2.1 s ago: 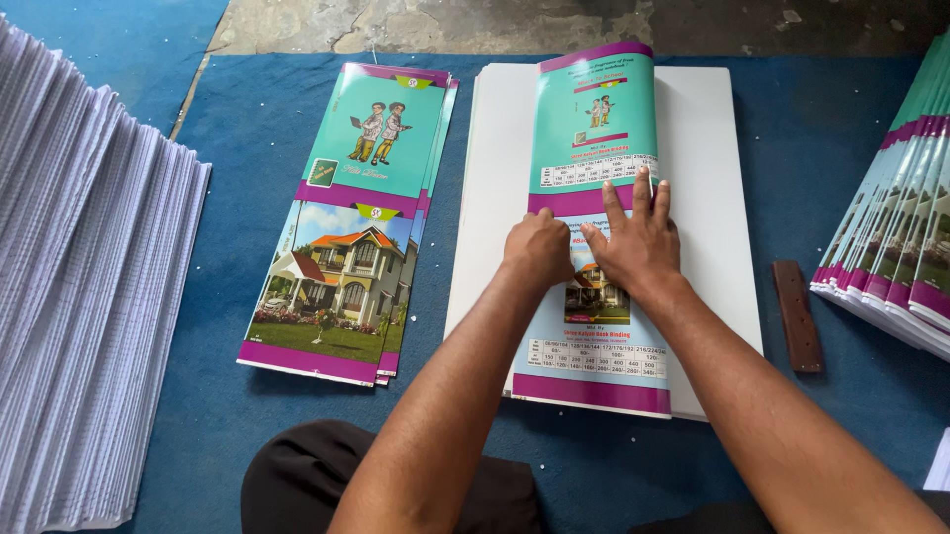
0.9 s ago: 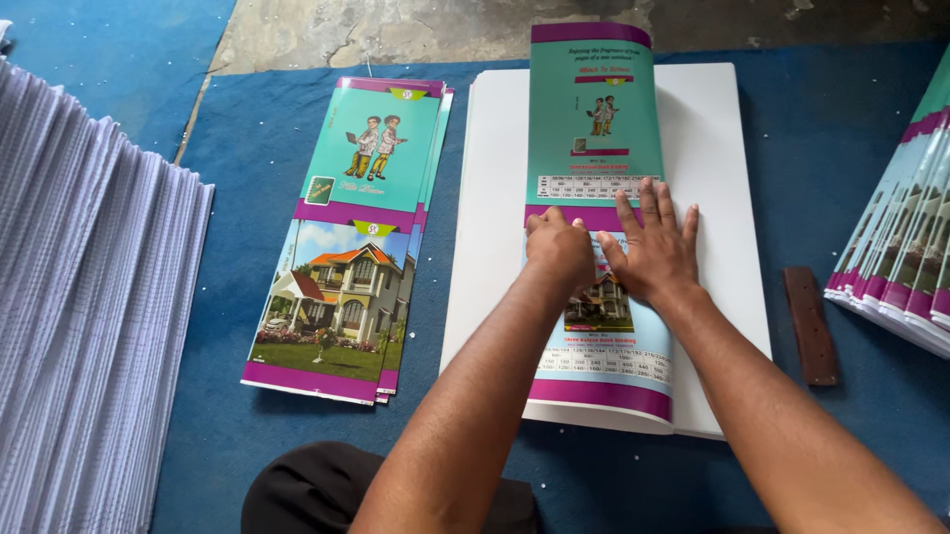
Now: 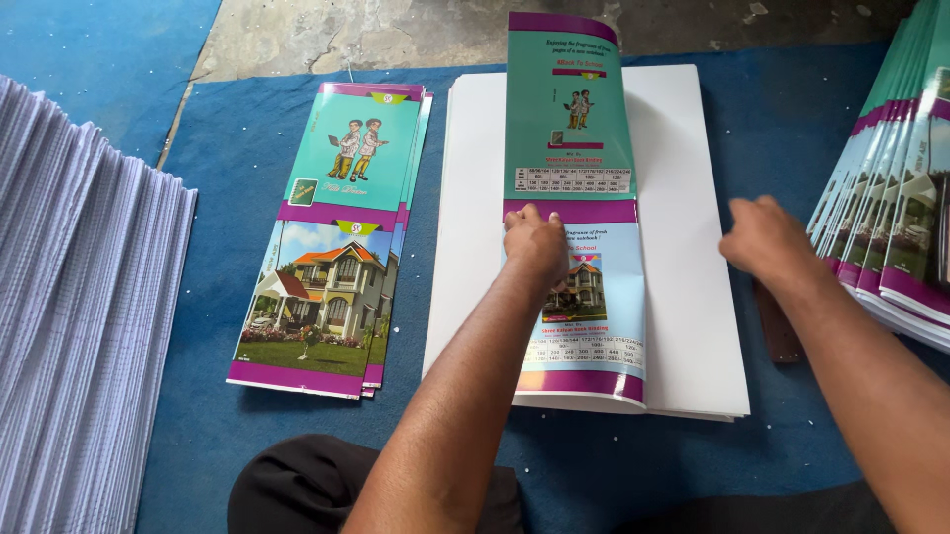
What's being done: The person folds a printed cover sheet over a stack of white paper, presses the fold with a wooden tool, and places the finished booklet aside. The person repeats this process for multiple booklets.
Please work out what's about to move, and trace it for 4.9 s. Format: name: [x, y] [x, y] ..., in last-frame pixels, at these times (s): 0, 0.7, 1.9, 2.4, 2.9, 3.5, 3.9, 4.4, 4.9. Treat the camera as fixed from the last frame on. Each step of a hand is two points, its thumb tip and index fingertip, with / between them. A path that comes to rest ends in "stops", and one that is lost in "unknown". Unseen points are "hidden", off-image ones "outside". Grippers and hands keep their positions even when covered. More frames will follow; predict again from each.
flat brown wooden tool: [776, 314] [766, 304] [651, 255] [643, 264] [633, 216] [628, 148] [625, 105] [632, 69] [629, 86]
left hand: [555, 287]/[552, 213] [553, 292]/[553, 216] [554, 289]/[552, 218] [556, 283]/[552, 219] [569, 266]/[552, 217] [565, 264]/[550, 214] stops
right hand: [734, 240]/[740, 209] [739, 270]/[763, 262] [643, 258]/[616, 233] [640, 278]/[625, 247] [632, 231]/[623, 203] [627, 163]/[622, 134] [624, 120]/[625, 91] [630, 85]/[645, 60] [627, 103]/[635, 72]

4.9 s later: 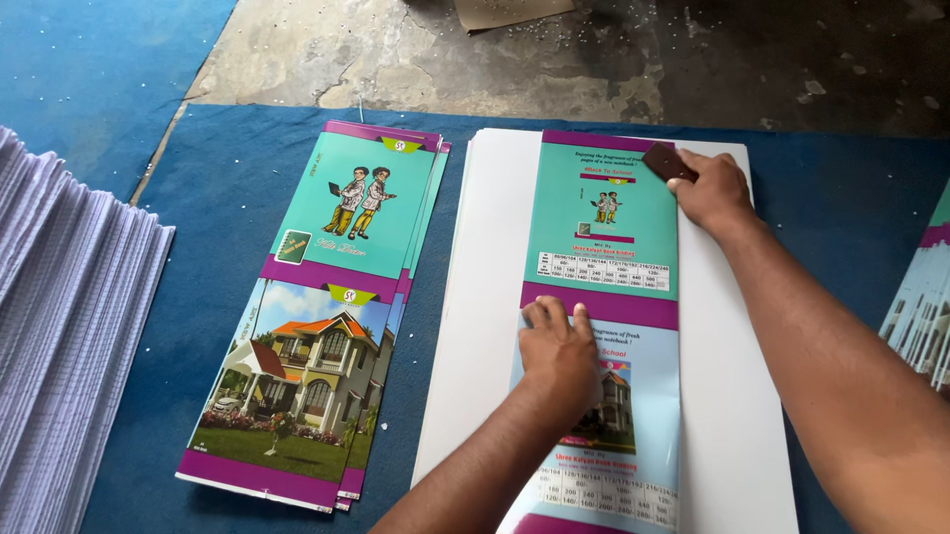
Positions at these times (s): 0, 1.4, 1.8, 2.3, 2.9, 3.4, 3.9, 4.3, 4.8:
teal and purple printed cover sheet: [601, 314] [605, 329] [609, 329] [611, 329] [608, 329] [607, 329] [610, 328] [608, 326] [598, 334]
flat brown wooden tool: [678, 169] [688, 365] [693, 389] [698, 451] outside outside outside [801, 454] [826, 465]
left hand: [587, 382]/[572, 303] [593, 406]/[605, 347] [596, 427]/[607, 343] [612, 421]/[608, 341] [603, 421]/[607, 341] [599, 419]/[605, 341] [604, 415]/[604, 345] [665, 422]/[639, 373] [676, 454]/[642, 364]
right hand: [671, 185]/[683, 150] [682, 373]/[675, 331] [689, 400]/[680, 355] [697, 461]/[677, 415] outside/[660, 514] outside outside [809, 470]/[796, 428] [830, 450]/[834, 436]

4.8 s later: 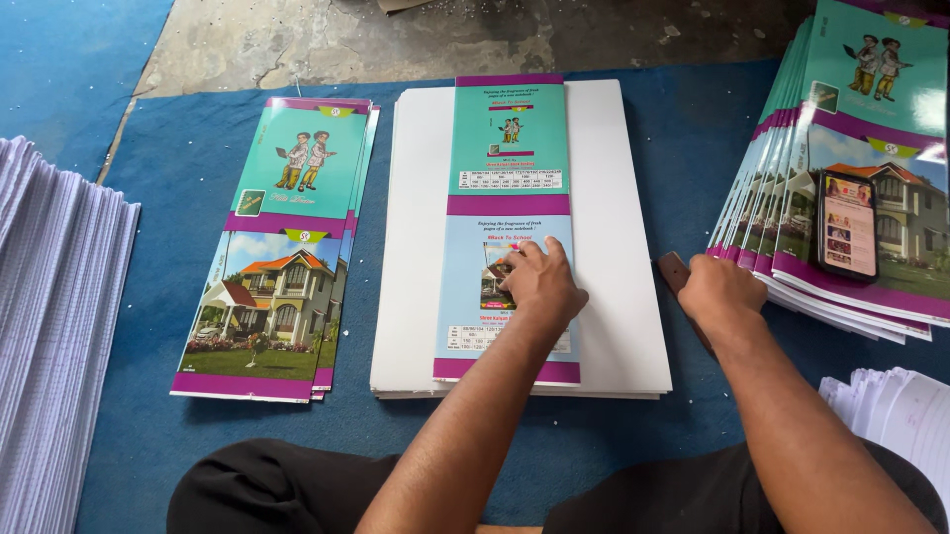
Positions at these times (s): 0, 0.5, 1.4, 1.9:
teal and purple printed cover sheet: [509, 217] [496, 215] [454, 146] [384, 182]
flat brown wooden tool: [686, 294] [662, 274] stops
left hand: [574, 296]/[546, 238] [554, 286]/[551, 238] [452, 234]/[459, 199] [352, 209]/[357, 165]
right hand: [689, 284]/[695, 277] [645, 281]/[660, 264] stops

